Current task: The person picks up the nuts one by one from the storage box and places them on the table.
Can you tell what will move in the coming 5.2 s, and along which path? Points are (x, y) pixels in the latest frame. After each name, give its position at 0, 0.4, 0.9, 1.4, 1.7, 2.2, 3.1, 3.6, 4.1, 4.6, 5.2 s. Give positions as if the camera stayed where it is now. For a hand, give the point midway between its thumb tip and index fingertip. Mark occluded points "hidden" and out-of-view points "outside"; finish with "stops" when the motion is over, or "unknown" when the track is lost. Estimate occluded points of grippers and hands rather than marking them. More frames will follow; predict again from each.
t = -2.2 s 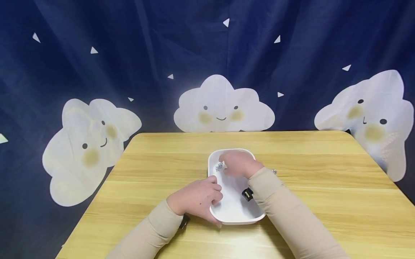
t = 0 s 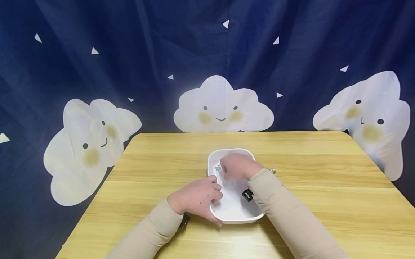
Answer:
small silver nut: (225, 169) (229, 167) (246, 162) (267, 157) (274, 158) (278, 169) stops
right hand: (228, 174) (230, 171) (244, 165) (265, 161) (271, 163) (277, 170) (277, 167) (271, 162) (259, 162) (240, 166) (222, 168)

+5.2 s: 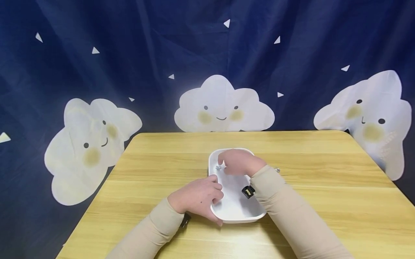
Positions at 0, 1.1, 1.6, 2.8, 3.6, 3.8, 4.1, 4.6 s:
small silver nut: (219, 169) (220, 170) (220, 170) (222, 171) (223, 169) (223, 168) (230, 167) (248, 161)
right hand: (223, 167) (221, 173) (220, 173) (225, 175) (225, 172) (225, 172) (230, 170) (247, 164)

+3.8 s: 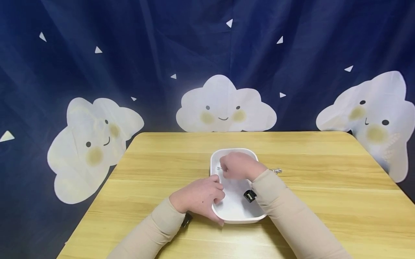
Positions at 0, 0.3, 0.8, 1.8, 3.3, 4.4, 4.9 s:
small silver nut: (225, 168) (231, 167) (250, 161) (265, 165) stops
right hand: (226, 172) (232, 170) (248, 165) (266, 167) (262, 160) (229, 167) (220, 171)

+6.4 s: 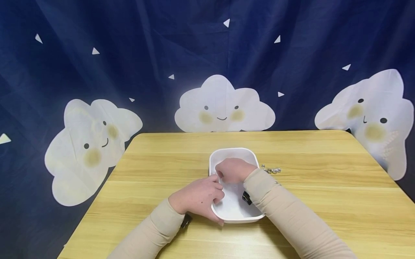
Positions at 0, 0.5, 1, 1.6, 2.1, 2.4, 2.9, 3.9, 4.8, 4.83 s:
small silver nut: (220, 175) (222, 173) (229, 165) (253, 157) (269, 156) (268, 163) (267, 164) hidden hidden hidden
right hand: (223, 178) (226, 177) (230, 169) (252, 161) (267, 161) (268, 165) (267, 166) (257, 158) (226, 165) (226, 166)

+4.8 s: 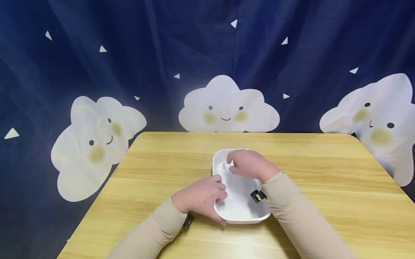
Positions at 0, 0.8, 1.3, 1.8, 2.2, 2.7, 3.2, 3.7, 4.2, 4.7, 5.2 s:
small silver nut: (224, 168) (225, 169) (226, 170) (226, 170) (228, 173) (229, 175) (232, 169) (241, 164) (257, 159) (270, 156) (275, 163)
right hand: (230, 166) (227, 177) (227, 176) (229, 176) (230, 177) (233, 180) (235, 173) (241, 167) (255, 163) (269, 162) (274, 165)

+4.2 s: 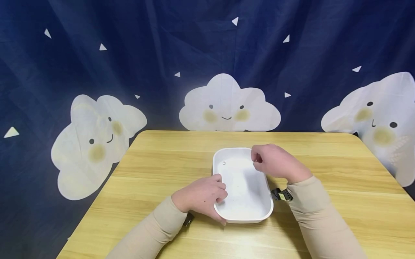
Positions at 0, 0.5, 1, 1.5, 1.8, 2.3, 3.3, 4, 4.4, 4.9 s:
small silver nut: (257, 159) (271, 156) (276, 162) (275, 165) stops
right hand: (256, 163) (270, 161) (275, 165) (275, 166) (275, 165) (271, 159) (244, 163) (227, 167) stops

